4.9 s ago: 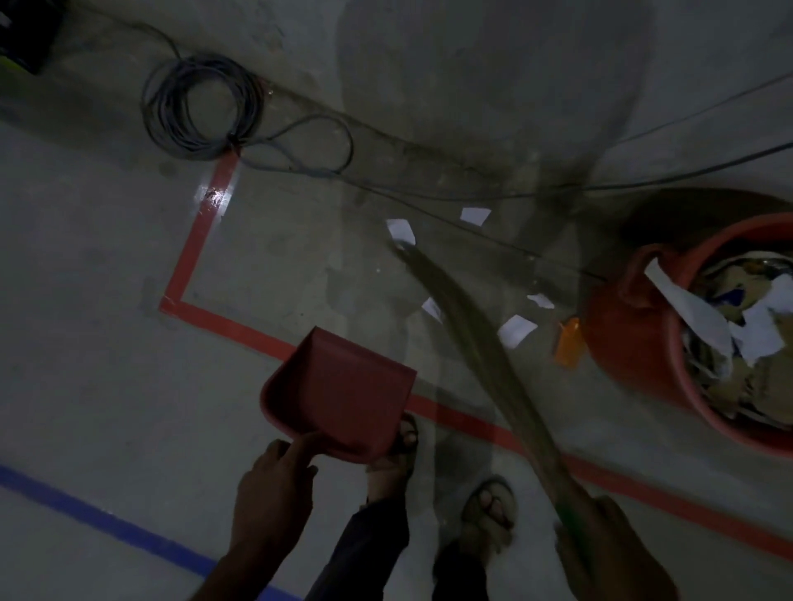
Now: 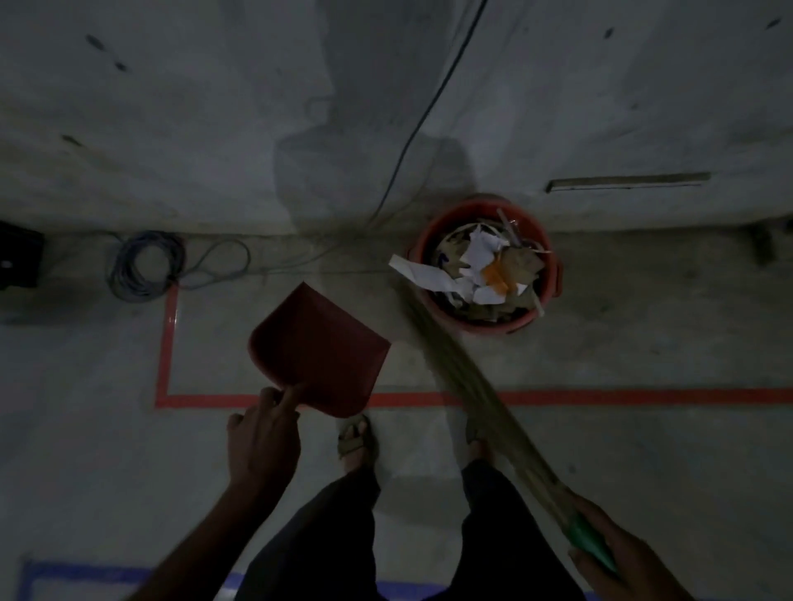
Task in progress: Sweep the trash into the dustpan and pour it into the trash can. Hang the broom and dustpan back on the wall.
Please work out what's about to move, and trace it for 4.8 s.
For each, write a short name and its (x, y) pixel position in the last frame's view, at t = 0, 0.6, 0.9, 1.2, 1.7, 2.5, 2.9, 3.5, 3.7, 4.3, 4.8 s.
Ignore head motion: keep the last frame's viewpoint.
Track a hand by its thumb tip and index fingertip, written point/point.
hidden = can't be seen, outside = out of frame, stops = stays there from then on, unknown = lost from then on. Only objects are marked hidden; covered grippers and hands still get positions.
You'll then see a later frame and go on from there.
red dustpan: hidden (284, 355) (330, 345) (380, 362) (454, 440) outside outside outside outside hidden hidden
grass broom with green handle: hidden (501, 438) (536, 431) (603, 454) (753, 517) outside outside outside outside hidden hidden
long white paper strip: (428, 276) (487, 251) (512, 256) (511, 256) (492, 267) (492, 267) (492, 267) hidden hidden hidden hidden

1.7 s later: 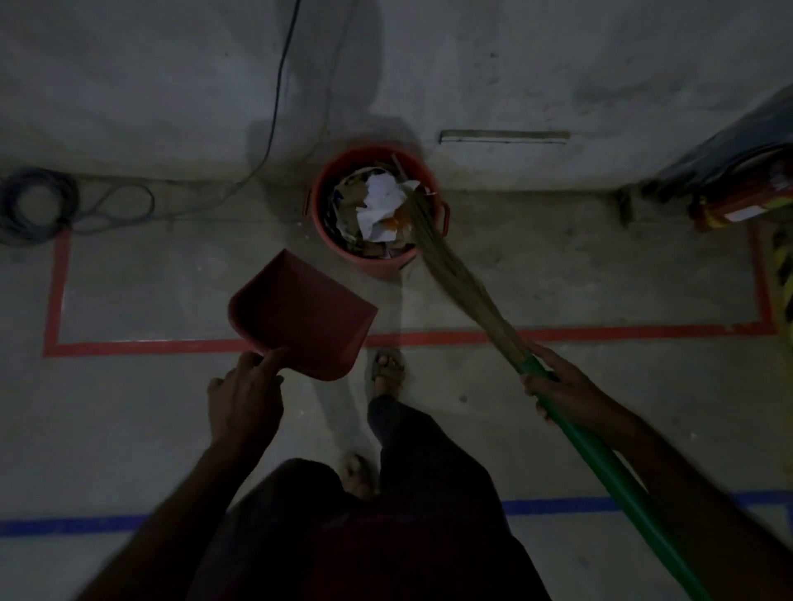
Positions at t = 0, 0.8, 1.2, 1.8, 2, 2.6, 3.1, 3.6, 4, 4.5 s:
red dustpan: (301, 317) (321, 500) (456, 500) (688, 396) (713, 366) hidden hidden hidden hidden hidden
grass broom with green handle: (524, 359) (632, 442) (634, 443) (750, 342) (719, 214) hidden hidden hidden hidden hidden
left hand: (273, 386)/(285, 354) (307, 589)/(306, 552) (454, 596)/(452, 562) (651, 465)/(625, 440) (693, 402)/(636, 369) unknown
right hand: (524, 380)/(520, 341) (677, 571)/(676, 497) (740, 567)/(724, 510) outside outside unknown

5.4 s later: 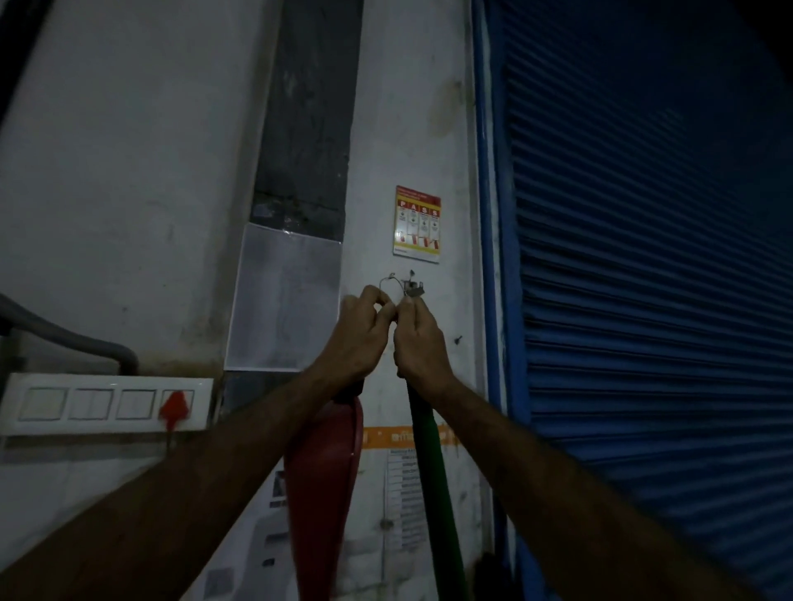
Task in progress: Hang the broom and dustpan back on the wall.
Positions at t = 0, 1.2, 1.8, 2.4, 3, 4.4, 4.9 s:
red dustpan: (322, 483) (385, 401) (375, 382) (378, 395) (434, 394) (441, 399) (432, 401)
grass broom with green handle: (435, 489) (423, 402) (430, 386) (422, 401) (435, 451) stops
left hand: (392, 299)/(393, 311) (421, 290)/(417, 294) (414, 285)/(406, 281) (417, 295)/(404, 285) (429, 301)/(431, 298) (435, 292)/(433, 290) (428, 294)/(427, 295)
right hand: (406, 299)/(390, 320) (434, 290)/(435, 293) (425, 284)/(428, 288) (428, 297)/(424, 302) (425, 325)/(424, 321) (430, 323)/(432, 301) (429, 332)/(431, 298)

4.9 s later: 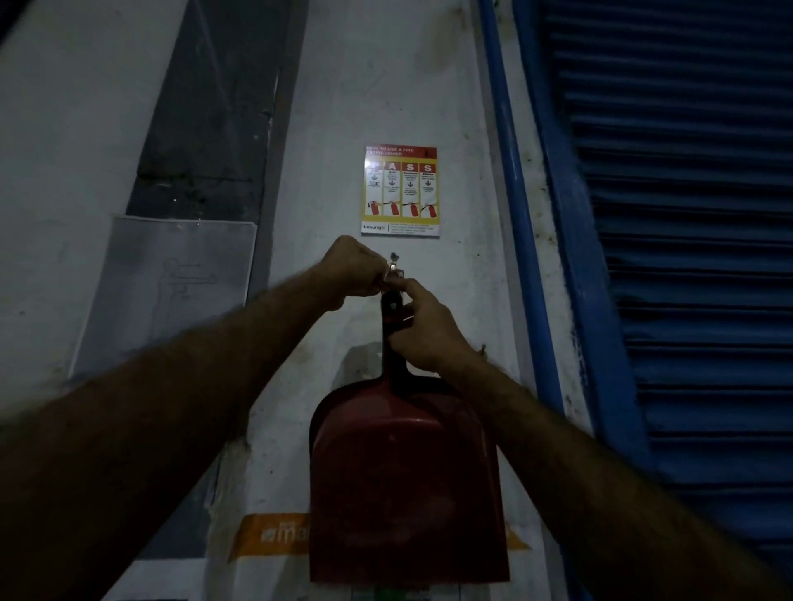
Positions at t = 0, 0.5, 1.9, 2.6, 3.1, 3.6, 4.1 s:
red dustpan: (406, 468) (379, 476) (391, 449) (389, 442) (360, 456) (372, 461) (361, 461)
left hand: (384, 273)/(386, 276) (391, 278)/(393, 277) (388, 277)/(385, 270) (390, 281)/(389, 271) (378, 296)/(374, 276) (379, 331)/(376, 323) (340, 328)/(341, 308)
right hand: (391, 339)/(392, 279) (391, 285)/(394, 294) (399, 273)/(394, 272) (408, 266)/(410, 267) (379, 282)/(395, 276) (376, 299)/(395, 288) (354, 348)/(390, 315)

